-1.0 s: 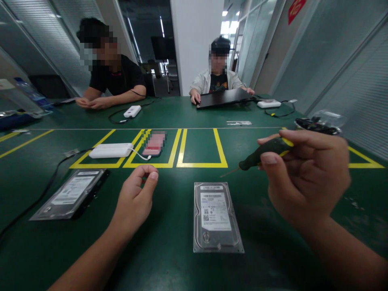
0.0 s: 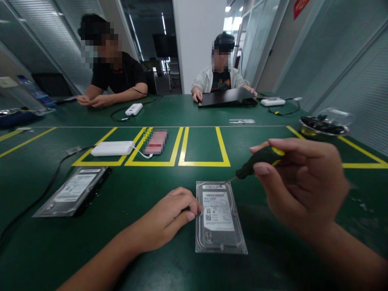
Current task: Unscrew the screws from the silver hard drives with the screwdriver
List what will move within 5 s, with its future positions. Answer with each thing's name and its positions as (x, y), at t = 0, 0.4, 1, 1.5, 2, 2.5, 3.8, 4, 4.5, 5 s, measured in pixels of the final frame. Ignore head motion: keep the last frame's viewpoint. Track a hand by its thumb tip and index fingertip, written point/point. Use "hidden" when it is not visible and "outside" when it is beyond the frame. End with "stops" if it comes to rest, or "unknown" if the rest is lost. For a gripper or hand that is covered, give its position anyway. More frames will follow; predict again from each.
black and yellow screwdriver: (253, 165) (250, 168) (237, 178) (231, 184) (231, 182) (232, 183) (232, 183) (231, 184) (231, 184) (224, 190)
left hand: (194, 214)/(197, 220) (190, 212)/(189, 223) (199, 208)/(199, 214) (198, 208)/(198, 212) (199, 210)/(198, 215) (195, 207)/(197, 210) (198, 211)/(198, 213) (198, 211)/(198, 213) (198, 209)/(198, 214) (197, 209)/(198, 211)
right hand: (254, 170)/(270, 142) (251, 171)/(266, 145) (240, 183)/(248, 158) (236, 189)/(242, 166) (235, 188)/(240, 165) (236, 188)/(241, 165) (236, 188)/(240, 166) (236, 189)/(240, 167) (235, 189)/(239, 168) (229, 196)/(232, 174)

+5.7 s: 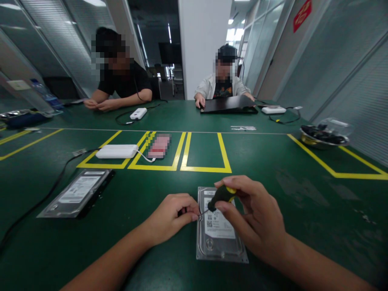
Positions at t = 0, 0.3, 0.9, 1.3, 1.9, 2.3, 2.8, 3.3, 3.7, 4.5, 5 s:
black and yellow screwdriver: (218, 199) (216, 198) (210, 197) (209, 199) (206, 197) (205, 195) (203, 200) stops
right hand: (221, 205)/(224, 186) (219, 202)/(221, 184) (216, 200)/(210, 183) (212, 199)/(207, 188) (205, 196)/(199, 187) (205, 199)/(198, 190) (205, 200)/(196, 192) (209, 201)/(195, 191) (205, 203)/(195, 195) (208, 199)/(191, 187) (208, 200)/(194, 188)

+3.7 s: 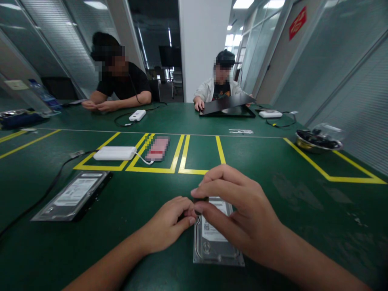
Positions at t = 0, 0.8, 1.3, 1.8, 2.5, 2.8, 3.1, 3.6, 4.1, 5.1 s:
right hand: (202, 206)/(192, 198) (205, 202)/(189, 191) (205, 204)/(191, 191) (199, 210)/(192, 193) (204, 206)/(190, 195) (199, 205)/(193, 194) (199, 210)/(190, 191) stops

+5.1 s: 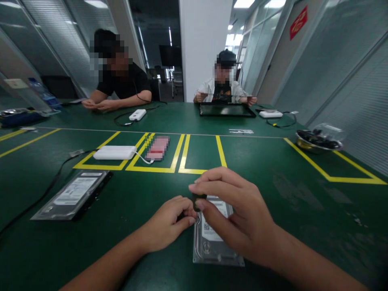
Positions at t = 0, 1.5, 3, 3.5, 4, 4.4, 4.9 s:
black and yellow screwdriver: (199, 200) (196, 201) (253, 194) (256, 195) (264, 196) stops
left hand: (194, 217)/(194, 219) (194, 216)/(192, 219) (194, 208)/(195, 213) (195, 208)/(195, 213) (191, 206)/(192, 210) (172, 200)/(173, 198) (104, 197)/(112, 193)
right hand: (203, 205)/(190, 190) (199, 211)/(187, 187) (266, 213)/(246, 203) (259, 212)/(251, 210) (263, 213)/(258, 209) (266, 213)/(262, 208) (267, 214)/(262, 208)

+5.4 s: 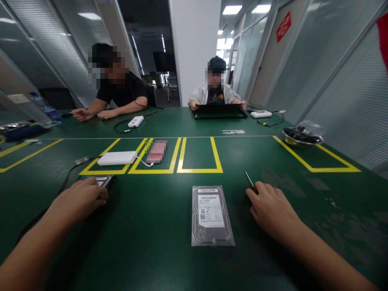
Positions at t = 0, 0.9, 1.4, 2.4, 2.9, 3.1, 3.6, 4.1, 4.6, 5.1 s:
left hand: (102, 198)/(106, 201) (141, 188)/(138, 194) (192, 199)/(188, 207) (202, 205)/(205, 209) (202, 205)/(203, 210) (203, 205)/(206, 209) (206, 209)/(210, 211) (215, 207)/(216, 210) (225, 207)/(224, 210) (221, 205)/(223, 209)
right hand: (256, 203)/(249, 198) (257, 202)/(249, 196) (237, 257)/(221, 204) (231, 248)/(216, 204) (231, 247)/(216, 204) (231, 248)/(216, 204) (230, 248)/(216, 204) (232, 249)/(219, 201) (235, 238)/(223, 204) (235, 228)/(224, 203)

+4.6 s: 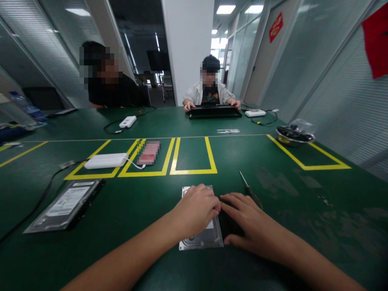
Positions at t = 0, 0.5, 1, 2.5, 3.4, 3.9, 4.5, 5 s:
left hand: (218, 210)/(218, 213) (215, 207)/(217, 212) (216, 210)/(216, 212) (211, 228)/(209, 225) stops
right hand: (229, 241)/(217, 207) (229, 232)/(218, 205) (228, 228)/(218, 205) (233, 204)/(230, 204) (224, 208)/(222, 213) (224, 207)/(222, 212) (227, 220)/(222, 218) (224, 219)/(220, 221)

